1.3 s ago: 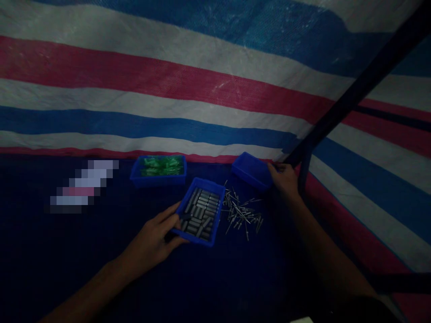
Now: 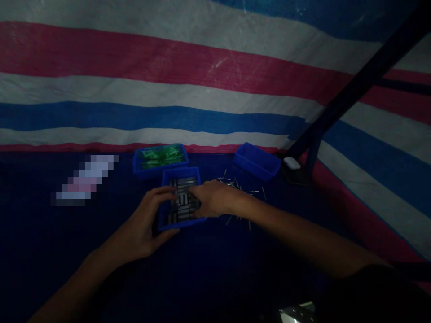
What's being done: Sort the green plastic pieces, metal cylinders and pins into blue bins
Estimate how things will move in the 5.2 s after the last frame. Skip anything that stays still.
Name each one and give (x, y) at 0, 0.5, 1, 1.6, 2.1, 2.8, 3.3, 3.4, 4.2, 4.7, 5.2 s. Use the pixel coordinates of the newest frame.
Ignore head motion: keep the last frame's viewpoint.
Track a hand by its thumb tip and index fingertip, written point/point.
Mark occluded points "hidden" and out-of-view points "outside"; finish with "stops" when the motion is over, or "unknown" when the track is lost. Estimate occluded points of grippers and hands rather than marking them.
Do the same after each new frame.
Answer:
blue plastic bin: (181, 197) (181, 198) (187, 201) (187, 201) (187, 201) (186, 194) (181, 194) (180, 196) (182, 183) (199, 193) (190, 189)
bunch of metal cylinders: (182, 199) (184, 200) (190, 205) (190, 205) (190, 205) (189, 196) (183, 196) (182, 198) (179, 187) hidden hidden
left hand: (173, 224)/(175, 199) (177, 208)/(176, 206) (205, 192)/(202, 190) (196, 210)/(199, 212) (216, 185)/(214, 183) (182, 214)/(191, 210) unknown
right hand: (194, 215)/(192, 204) (197, 204)/(193, 199) (229, 199)/(227, 196) (231, 205)/(227, 195) (236, 196)/(234, 189) (231, 200)/(226, 200) (195, 222)/(197, 197) (189, 226)/(192, 199) (188, 182)/(199, 171) (182, 187)/(210, 171) (189, 177)/(193, 166)

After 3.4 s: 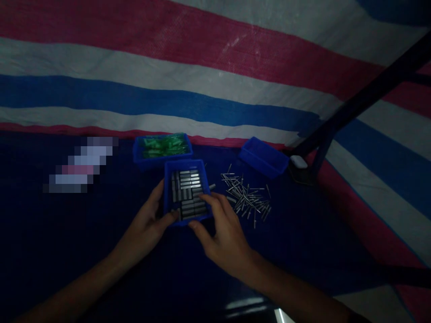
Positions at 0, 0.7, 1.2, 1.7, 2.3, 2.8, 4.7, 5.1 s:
blue plastic bin: (187, 191) (190, 176) (207, 188) (197, 183) (209, 186) (202, 191) (108, 203) (132, 180)
bunch of metal cylinders: (188, 193) (186, 181) hidden hidden hidden hidden (211, 212) (210, 210)
left hand: (178, 207)/(173, 173) (178, 190)/(185, 159) (188, 187)/(174, 161) (191, 195)/(185, 174) (209, 205)/(197, 176) (207, 218)/(192, 183) (50, 210)/(69, 212) (70, 191)/(89, 186)
right hand: (194, 222)/(198, 194) (193, 176)/(205, 164) (188, 181)/(216, 164) (195, 170)/(199, 158) (202, 171)/(198, 169) (189, 177)/(189, 175) (184, 184)/(185, 169) (195, 185)/(197, 177)

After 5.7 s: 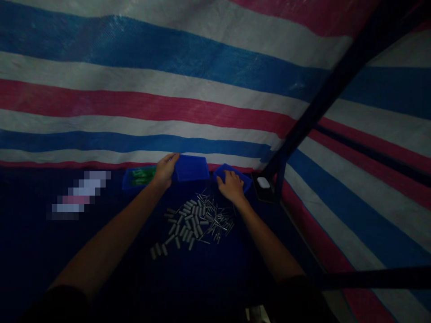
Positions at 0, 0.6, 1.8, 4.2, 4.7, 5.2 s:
blue plastic bin: (233, 179) (230, 181) (231, 192) (222, 181) stops
blue plastic bin: (192, 168) (193, 178) (187, 186) (185, 180) stops
blue plastic bin: (141, 179) (141, 179) (141, 179) (135, 179) (215, 247) (186, 220)
bunch of bagged green plastic pieces: (143, 177) (143, 177) (143, 177) (134, 178) (201, 237) (183, 192)
left hand: (181, 155)/(181, 155) (207, 183)/(206, 174) (204, 192)/(202, 191) (146, 198)/(152, 165) (205, 264)/(212, 233) (178, 234)/(186, 207)
right hand: (218, 178)/(223, 174) (217, 186)/(221, 187) (221, 194)/(224, 198) (177, 232)/(177, 222) (205, 252)/(225, 212) (207, 231)/(199, 193)

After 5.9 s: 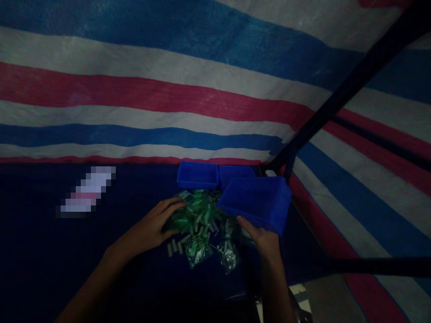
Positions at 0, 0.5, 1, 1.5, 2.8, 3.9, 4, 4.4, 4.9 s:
blue plastic bin: (198, 174) (198, 174) (198, 174) (198, 174) (199, 182) stops
blue plastic bin: (256, 203) (200, 216) (154, 178) (159, 176) (149, 184) stops
left hand: (178, 229)/(186, 206) (181, 257)/(182, 186) (146, 193)/(146, 161) (166, 187)/(164, 161) (185, 199)/(186, 168) (190, 202)/(194, 174) (186, 203)/(189, 184) (162, 208)/(155, 217) (169, 203)/(178, 207)
right hand: (240, 216)/(248, 201) (195, 248)/(198, 216) (242, 223)/(242, 213) (216, 171)/(221, 165) (217, 180)/(216, 168) (217, 186)/(215, 179) (209, 202)/(206, 193) (205, 207)/(200, 200) (200, 197)/(195, 194)

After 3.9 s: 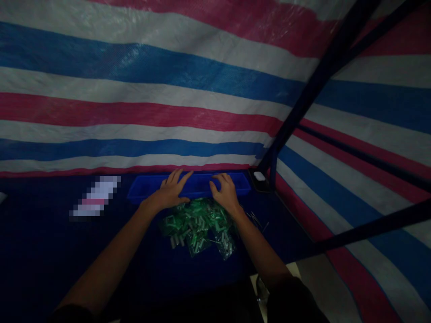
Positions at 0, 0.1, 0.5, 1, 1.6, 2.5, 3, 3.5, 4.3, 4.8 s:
small bagged green plastic piece: hidden hidden hidden (193, 185) (170, 196) (168, 194) (155, 199) (155, 199) (155, 199) hidden
small bagged green plastic piece: hidden hidden hidden hidden hidden hidden hidden (176, 209) (185, 207) (173, 212)
left hand: (189, 200)/(191, 176) (186, 199)/(188, 183) (166, 203)/(160, 211) (172, 198)/(179, 203) (162, 197)/(162, 194) (160, 198)/(159, 199) (167, 214)/(175, 205) (174, 206)/(168, 209) (186, 216)/(185, 215) (172, 203)/(172, 203)
right hand: (211, 184)/(210, 179) (205, 198)/(203, 191) (202, 204)/(198, 198) (197, 191)/(193, 189) (183, 199)/(177, 197) (189, 205)/(175, 199) (185, 206)/(179, 201) (181, 212)/(175, 208) (185, 199)/(187, 210) (187, 208)/(173, 207)

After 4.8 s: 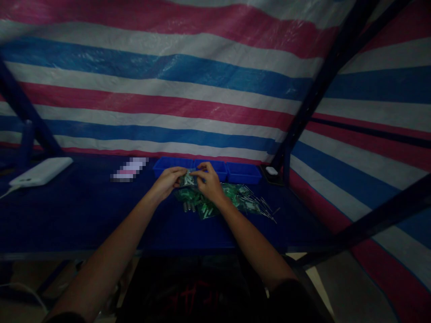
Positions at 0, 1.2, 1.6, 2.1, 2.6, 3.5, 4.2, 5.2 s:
small bagged green plastic piece: (189, 179) (176, 168) (176, 168) hidden hidden hidden hidden hidden
small bagged green plastic piece: hidden hidden (194, 176) (199, 168) (195, 167) hidden hidden hidden
small bagged green plastic piece: hidden hidden hidden hidden hidden hidden (197, 187) (195, 176)
left hand: (188, 169)/(188, 172) (197, 176)/(197, 179) (187, 164)/(194, 181) (194, 173)/(196, 171) (186, 163)/(192, 174) (189, 163)/(192, 166) (185, 167)/(186, 170) (195, 173)/(192, 178)
right hand: (200, 176)/(189, 173) (204, 177)/(203, 178) (197, 174)/(194, 171) (205, 165)/(202, 174) (200, 172)/(196, 173) (200, 194)/(201, 191) (200, 189)/(200, 187) (202, 174)/(196, 173)

